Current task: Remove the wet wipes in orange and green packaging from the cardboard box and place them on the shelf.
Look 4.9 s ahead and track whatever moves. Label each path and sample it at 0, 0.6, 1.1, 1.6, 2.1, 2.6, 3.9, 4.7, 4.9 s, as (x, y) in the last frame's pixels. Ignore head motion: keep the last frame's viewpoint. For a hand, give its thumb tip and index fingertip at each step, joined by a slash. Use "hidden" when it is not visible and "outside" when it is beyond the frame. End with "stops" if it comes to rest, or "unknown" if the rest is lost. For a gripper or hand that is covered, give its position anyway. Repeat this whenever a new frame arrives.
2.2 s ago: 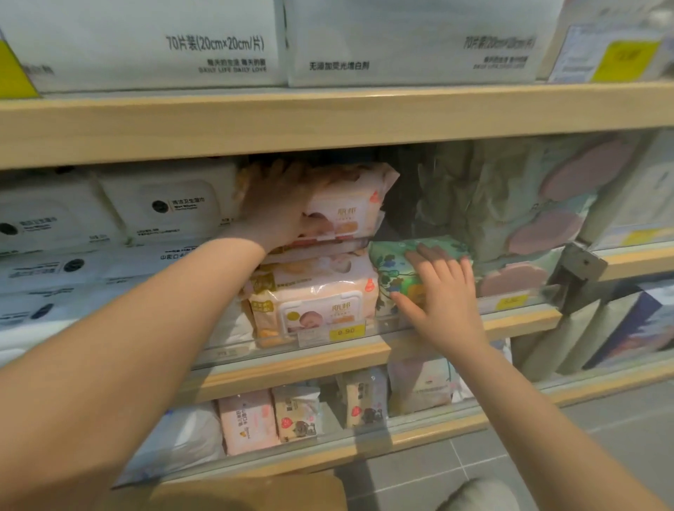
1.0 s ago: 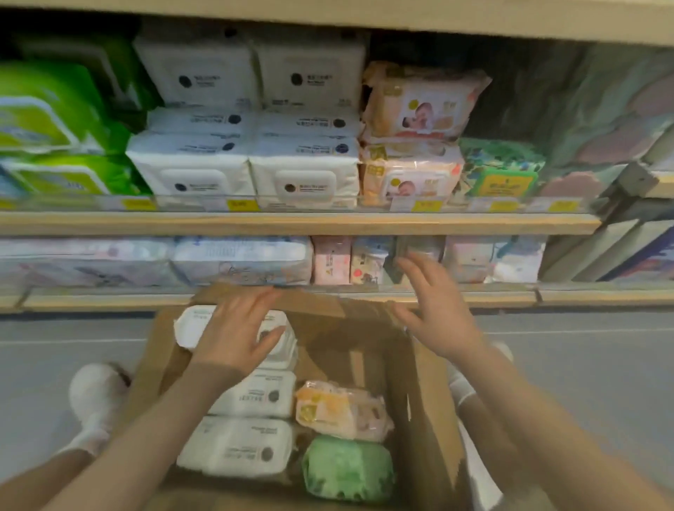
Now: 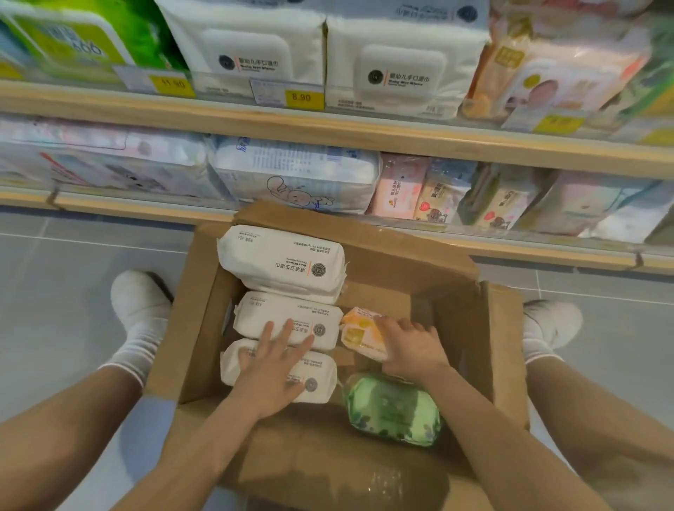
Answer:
orange wet wipes pack: (374, 336) (422, 336) (425, 343) (454, 329) (537, 347) (561, 331) outside outside outside
green wet wipes pack: (394, 411) (394, 411) (394, 411) (394, 411) (402, 406) (403, 369) (415, 149) (553, 229) (556, 226)
left hand: (305, 379)/(312, 332) (425, 370)/(402, 307) (423, 358)/(409, 304) (441, 351)/(403, 288) (400, 435)/(422, 382) (396, 399)/(422, 335) (422, 183)/(466, 68) outside/(624, 164) outside/(651, 162)
right hand: (380, 365)/(378, 317) (443, 376)/(433, 311) (421, 389)/(430, 317) (452, 381)/(474, 304) (528, 367)/(566, 328) (545, 350)/(589, 304) (602, 16)/outside outside outside

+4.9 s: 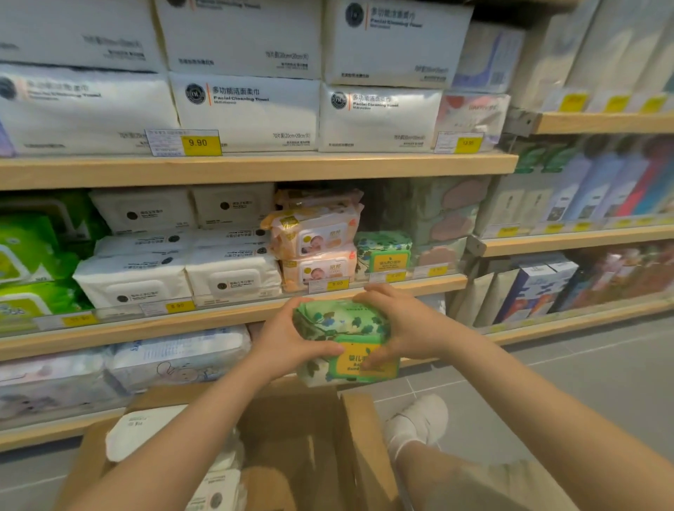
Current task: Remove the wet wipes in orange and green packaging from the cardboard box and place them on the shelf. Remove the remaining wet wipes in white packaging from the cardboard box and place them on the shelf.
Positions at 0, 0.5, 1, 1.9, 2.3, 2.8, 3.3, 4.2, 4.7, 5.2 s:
orange wet wipes pack: (316, 233) (327, 223) (317, 231) (318, 233) (324, 230) stops
green wet wipes pack: (345, 340) (388, 252) (385, 233) stops
white wet wipes pack: (158, 434) (158, 434) (158, 434) (158, 434) (158, 434) (158, 434) (153, 436) (180, 441) (281, 433) (278, 460)
white wet wipes pack: (214, 492) (214, 492) (214, 492) (214, 492) (214, 492) (214, 492) (214, 492) (214, 492) (214, 492) (185, 506)
left hand: (348, 352)/(321, 304) (330, 223)/(330, 196) (316, 232)/(314, 224) (316, 231)/(314, 212) (196, 327)/(198, 312) outside outside/(79, 501) outside/(82, 503) (201, 483)/(203, 447) outside/(197, 483)
right hand: (361, 363)/(352, 293) (400, 271)/(389, 222) (371, 250)/(372, 205) (362, 228)/(374, 203) (289, 318)/(289, 292) (182, 449)/(183, 414) (170, 459)/(173, 401) (193, 472)/(200, 411) (284, 464)/(299, 408) (285, 491)/(299, 432)

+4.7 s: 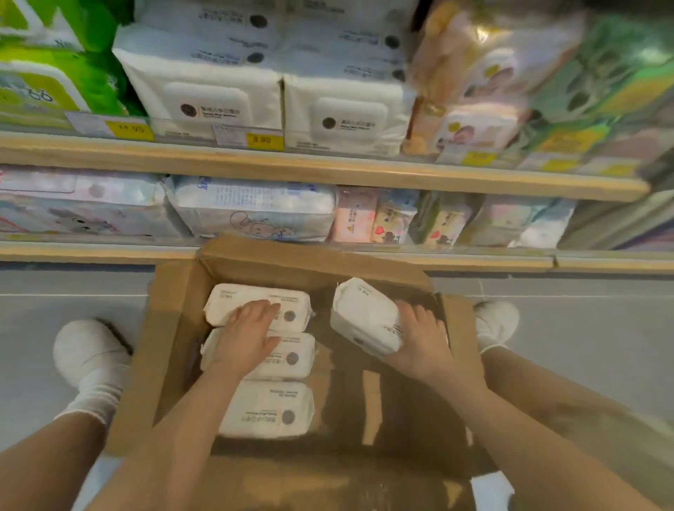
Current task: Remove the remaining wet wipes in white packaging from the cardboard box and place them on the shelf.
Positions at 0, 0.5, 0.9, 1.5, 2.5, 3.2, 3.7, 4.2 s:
white wet wipes pack: (374, 319) (365, 341) (363, 338) (381, 312) outside outside outside outside
white wet wipes pack: (269, 355) (263, 355) (262, 355) (264, 360) outside outside (18, 142) (254, 205)
left hand: (278, 339)/(277, 307) (265, 378)/(273, 338) (272, 378)/(278, 329) (285, 384)/(287, 332) (19, 172)/outside (52, 159)/outside (73, 177)/(32, 96) (275, 221)/(275, 123)
right hand: (374, 349)/(394, 298) (371, 372)/(388, 320) (367, 369)/(383, 317) (389, 357)/(410, 294) (241, 50)/outside (247, 22)/outside (169, 87)/(165, 10) (290, 241)/(311, 139)

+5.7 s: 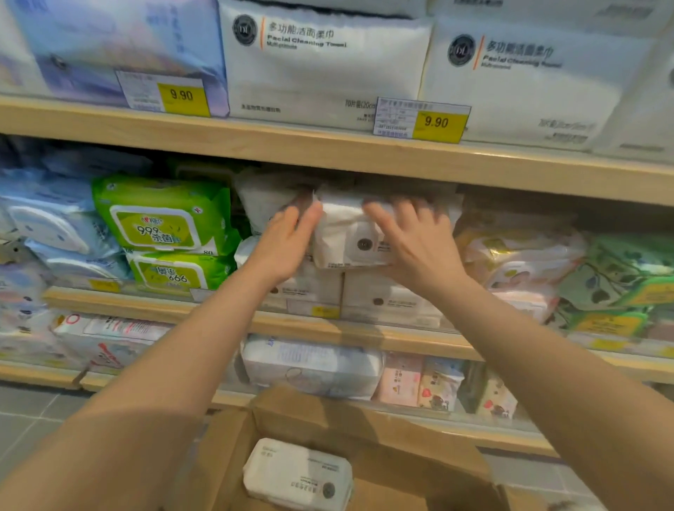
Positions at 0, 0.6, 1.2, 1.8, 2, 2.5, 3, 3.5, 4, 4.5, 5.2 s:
white wet wipes pack: (276, 200) (290, 204) (294, 204) (293, 192) stops
white wet wipes pack: (381, 227) (400, 225) (406, 216) (413, 214) stops
white wet wipes pack: outside outside outside outside outside outside outside outside outside outside (299, 262)
white wet wipes pack: (298, 476) (298, 476) (298, 476) (298, 476) (298, 476) (298, 476) (298, 476) (298, 476) (294, 480) (294, 489) (146, 333)
left hand: (314, 207)/(314, 219) (317, 229)/(327, 178) (316, 233)/(326, 181) (287, 320)/(277, 277) (233, 447)/(226, 403) outside outside outside/(286, 482) outside/(315, 469) outside/(320, 460) (162, 371)/(166, 291)
right hand: (388, 272)/(377, 206) (356, 251)/(374, 206) (363, 223)/(378, 187) (337, 314)/(359, 264) (313, 430)/(330, 373) outside outside outside/(398, 506) outside/(430, 488) outside/(440, 452) (324, 293)/(296, 223)

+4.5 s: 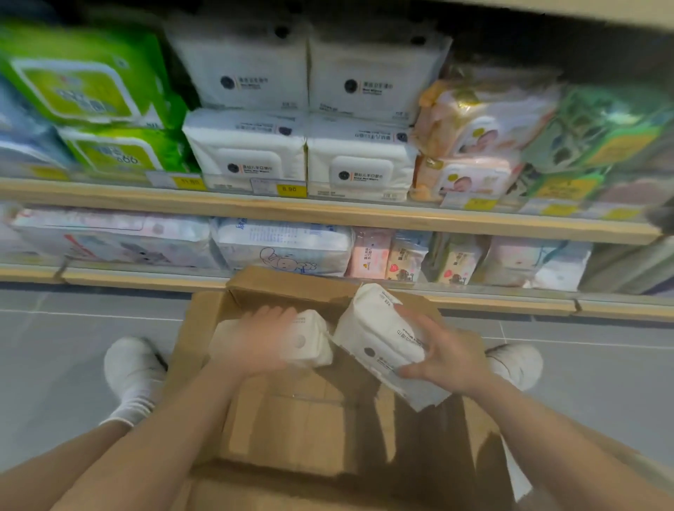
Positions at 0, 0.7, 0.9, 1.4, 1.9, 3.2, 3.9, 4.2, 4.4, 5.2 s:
orange wet wipes pack: (487, 121) (487, 121) (487, 121) (487, 121) (487, 121) (487, 121) (487, 121) (487, 121) (487, 121) (464, 127)
white wet wipes pack: (390, 342) (240, 111) (206, 87) (209, 84) (213, 75) (229, 97) (231, 107) (231, 108) (225, 109) (201, 116)
white wet wipes pack: (274, 340) (94, 202) (91, 194) (133, 216) (255, 218) (363, 121) (366, 95) (369, 91) (371, 95) (355, 97)
left hand: (296, 365)/(295, 319) (119, 238)/(102, 156) (114, 228)/(92, 151) (151, 244)/(136, 178) (277, 250)/(272, 170) (257, 108)/(252, 34) (252, 124)/(252, 43) (262, 122)/(255, 43) (296, 125)/(294, 50) (529, 127)/(510, 113)
right hand: (395, 367)/(398, 303) (279, 155)/(238, 69) (247, 102)/(205, 48) (249, 92)/(214, 42) (284, 256)/(290, 176) (344, 139)/(369, 59) (346, 110)/(341, 47) (351, 115)/(347, 44) (382, 147)/(374, 76) (557, 156)/(579, 107)

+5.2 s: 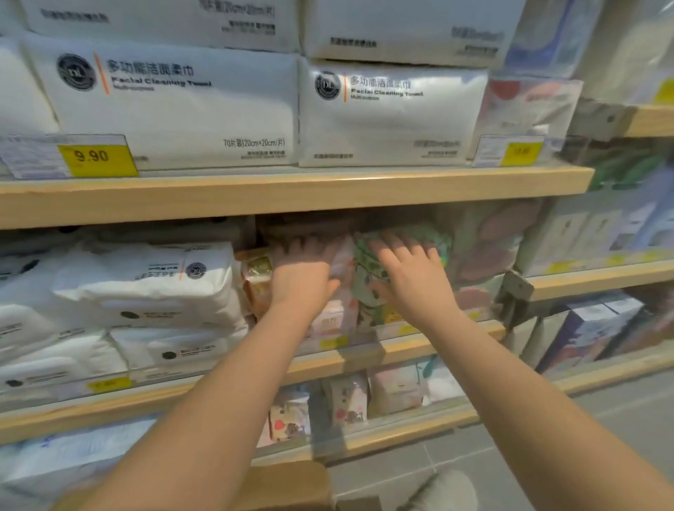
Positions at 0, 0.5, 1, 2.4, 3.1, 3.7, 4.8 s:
orange wet wipes pack: (298, 274) (299, 273) (297, 275) (303, 264) (302, 261) (304, 273) (230, 289)
white wet wipes pack: (32, 306) (32, 306) (32, 306) (32, 306) (32, 306) (32, 306) (108, 275)
white wet wipes pack: (150, 284) (150, 284) (165, 286) (156, 280) stops
left hand: (339, 274)/(326, 261) (336, 273)/(322, 265) (220, 303)/(188, 267) (361, 279)/(340, 238) (356, 266)/(332, 233) (334, 285)/(319, 253) outside
right hand: (373, 293)/(375, 250) (364, 259)/(370, 225) (274, 298)/(286, 248) (373, 287)/(373, 214) (366, 272)/(373, 218) (348, 297)/(364, 244) outside

